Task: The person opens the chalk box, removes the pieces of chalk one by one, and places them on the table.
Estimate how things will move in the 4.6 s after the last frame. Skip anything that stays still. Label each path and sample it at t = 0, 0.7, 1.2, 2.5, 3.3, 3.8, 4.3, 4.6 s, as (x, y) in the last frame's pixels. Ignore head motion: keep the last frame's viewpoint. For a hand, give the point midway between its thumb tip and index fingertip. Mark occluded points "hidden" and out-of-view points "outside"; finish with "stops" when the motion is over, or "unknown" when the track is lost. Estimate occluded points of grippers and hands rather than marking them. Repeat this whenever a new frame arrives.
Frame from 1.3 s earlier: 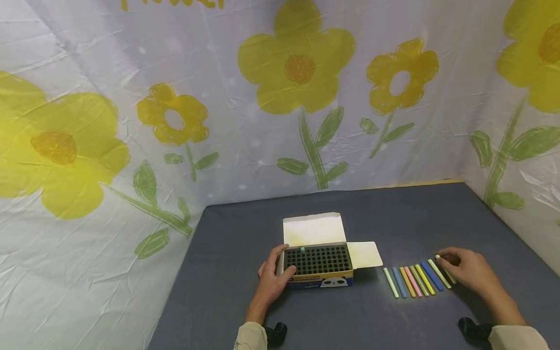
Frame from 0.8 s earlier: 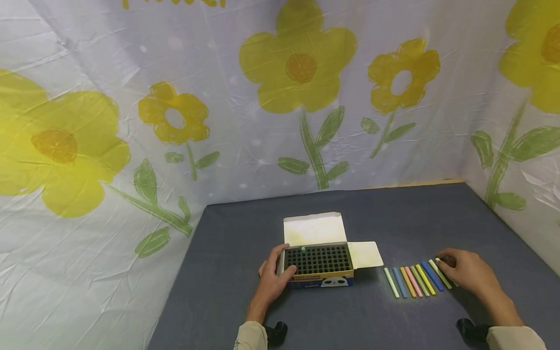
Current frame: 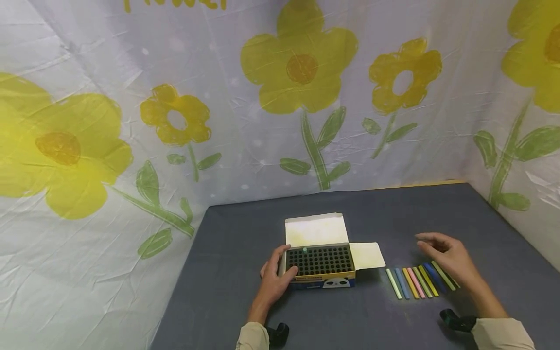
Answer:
right hand: (412, 240) (385, 235) (367, 234) (316, 244) (304, 250) (301, 252) stops

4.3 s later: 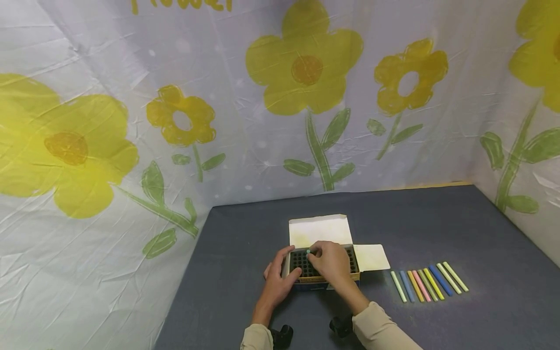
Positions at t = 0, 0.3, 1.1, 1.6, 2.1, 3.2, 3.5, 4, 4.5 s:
teal green chalk stick: (309, 252) (308, 251) (307, 249) (310, 245) (319, 249) (359, 253) (374, 253) (402, 257) (439, 259)
right hand: (303, 252) (303, 251) (301, 247) (306, 238) (316, 237) (351, 238) (365, 238) (392, 242) (428, 245)

